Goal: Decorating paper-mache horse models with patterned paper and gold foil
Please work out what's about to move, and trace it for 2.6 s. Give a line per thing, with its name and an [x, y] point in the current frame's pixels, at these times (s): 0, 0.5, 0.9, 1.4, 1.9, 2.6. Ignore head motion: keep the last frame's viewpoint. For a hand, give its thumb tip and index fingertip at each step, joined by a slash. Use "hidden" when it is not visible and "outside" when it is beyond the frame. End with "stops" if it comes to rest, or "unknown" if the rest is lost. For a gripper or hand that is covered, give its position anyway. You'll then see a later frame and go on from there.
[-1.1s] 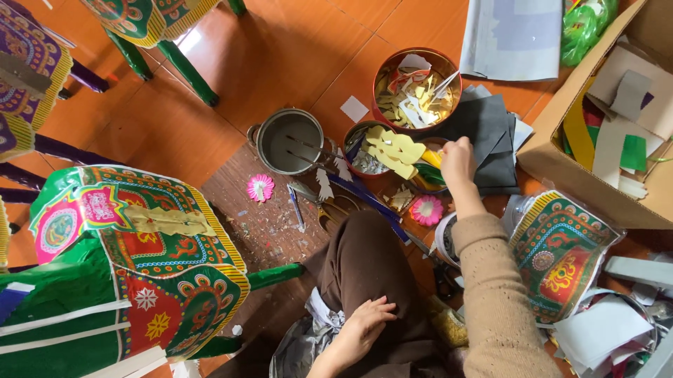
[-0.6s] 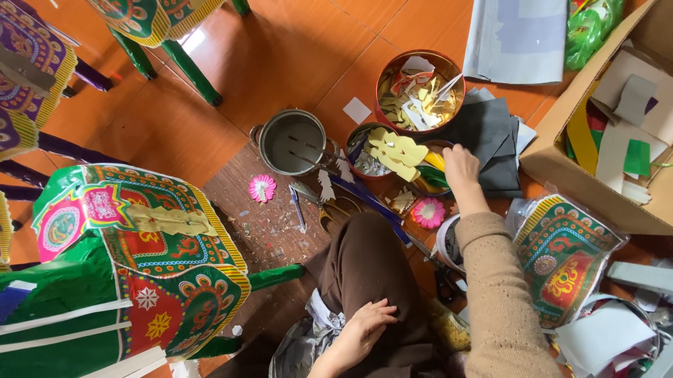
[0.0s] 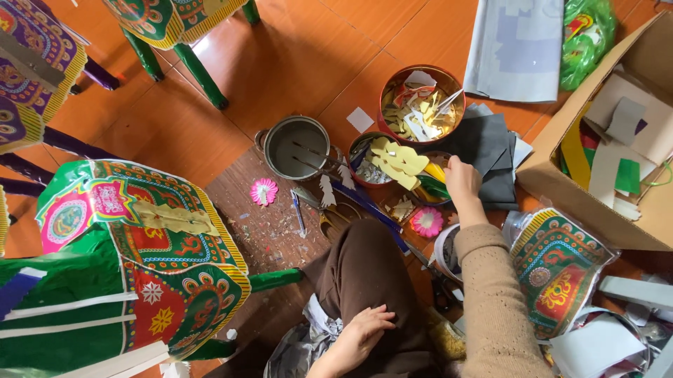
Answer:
small paper cutout: hidden hidden hidden [453, 161] [457, 163] [297, 291]
left hand: [383, 330]/[394, 328] [384, 330]/[394, 329] [383, 329]/[393, 328] [383, 329]/[393, 327] [383, 329]/[393, 327] [295, 305]/[297, 305]
right hand: [446, 167]/[451, 169] [451, 169]/[448, 169] [452, 164]/[452, 167] [459, 164]/[458, 166] [460, 159]/[462, 157] [300, 284]/[298, 281]

